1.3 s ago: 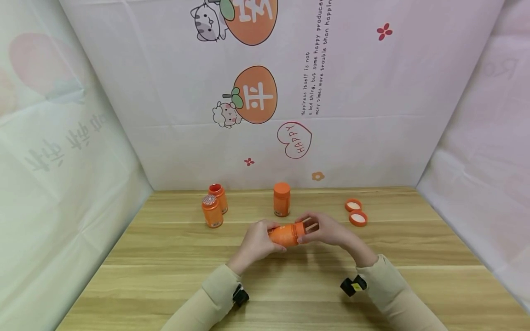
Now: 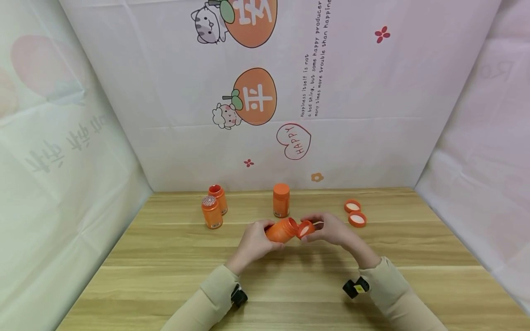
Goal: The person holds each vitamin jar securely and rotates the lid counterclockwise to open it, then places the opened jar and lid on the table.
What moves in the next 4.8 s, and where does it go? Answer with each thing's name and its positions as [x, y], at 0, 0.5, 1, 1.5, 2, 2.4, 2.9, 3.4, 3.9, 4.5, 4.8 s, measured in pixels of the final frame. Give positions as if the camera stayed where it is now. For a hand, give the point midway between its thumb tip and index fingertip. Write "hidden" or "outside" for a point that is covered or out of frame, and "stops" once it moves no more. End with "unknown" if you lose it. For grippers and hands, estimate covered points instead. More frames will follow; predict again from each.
orange vitamin jar: [282, 231] [278, 230] [273, 228] [265, 228] [257, 227] [248, 226] [238, 225] [228, 224] [221, 225] [215, 225] [213, 226]
orange jar lid: [305, 230] [306, 229] [309, 227] [314, 229] [321, 231] [327, 233] [335, 234] [343, 234] [350, 234] [355, 234] [358, 234]
left hand: [287, 237] [285, 235] [280, 233] [273, 231] [264, 229] [257, 227] [246, 226] [236, 226] [228, 226] [222, 227] [220, 227]

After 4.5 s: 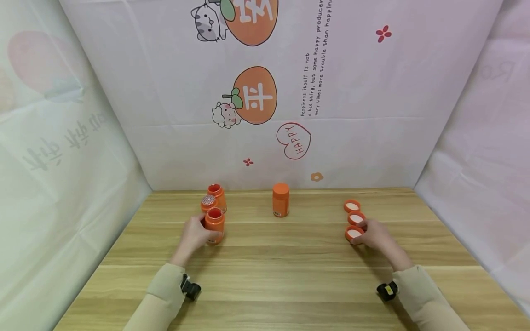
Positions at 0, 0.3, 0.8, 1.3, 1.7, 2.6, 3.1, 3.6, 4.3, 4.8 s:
left hand: [222, 226] [219, 227] [215, 227] [213, 228] [212, 227] [209, 227] [209, 233] [206, 242] [225, 244] [234, 241]
right hand: [360, 234] [363, 234] [366, 234] [368, 235] [369, 234] [370, 234] [372, 239] [374, 245] [367, 249] [356, 245]

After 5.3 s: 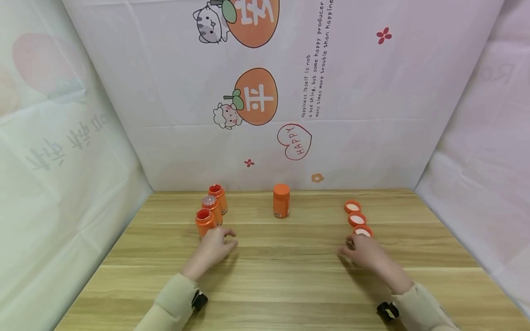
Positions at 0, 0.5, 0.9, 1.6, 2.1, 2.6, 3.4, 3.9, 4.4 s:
left hand: [241, 238] [252, 236] [260, 232] [269, 222] [273, 214] [278, 208] [285, 205] stops
right hand: [347, 246] [336, 239] [330, 232] [324, 227] [320, 223] [318, 222] stops

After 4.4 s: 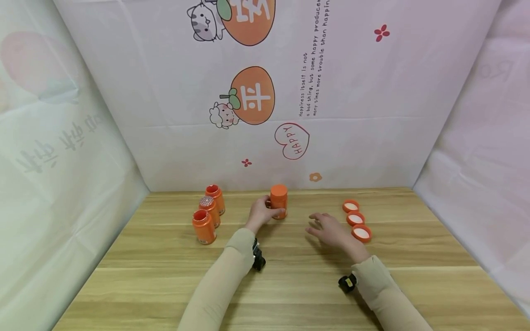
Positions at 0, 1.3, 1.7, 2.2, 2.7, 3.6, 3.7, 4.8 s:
orange vitamin jar: [278, 206] [278, 216] [277, 218] [278, 221] [278, 225] [281, 236] [281, 237] [284, 241]
orange jar lid: [279, 191] [284, 203] [286, 206] [287, 212] [290, 218] [295, 230] [295, 231] [296, 235]
left hand: [285, 206] [283, 218] [283, 221] [282, 226] [284, 231] [287, 240] [288, 241] [291, 245]
right hand: [313, 222] [308, 220] [307, 219] [305, 216] [302, 215] [294, 221] [295, 223] [297, 227]

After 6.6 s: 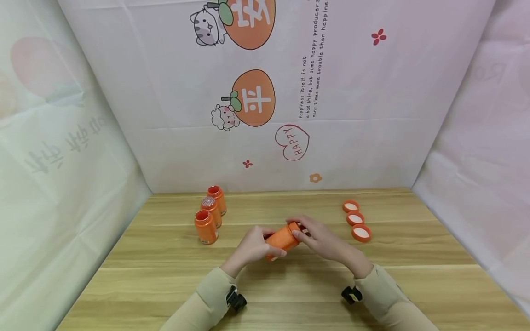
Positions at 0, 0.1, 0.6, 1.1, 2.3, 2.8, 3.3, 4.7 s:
right hand: [294, 227] [294, 227] [295, 222] [298, 221] [297, 226] [299, 230] [301, 236] [298, 223]

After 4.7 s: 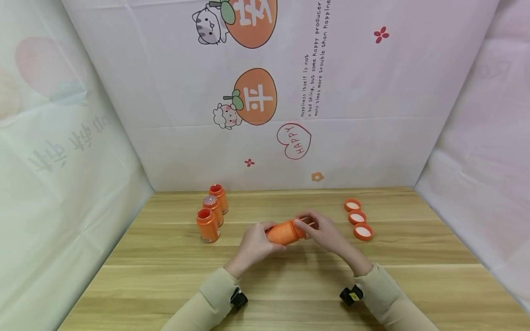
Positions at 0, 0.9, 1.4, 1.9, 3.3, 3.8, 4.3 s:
right hand: [300, 221] [302, 226] [303, 232] [302, 230] [301, 226] [300, 229] [303, 233]

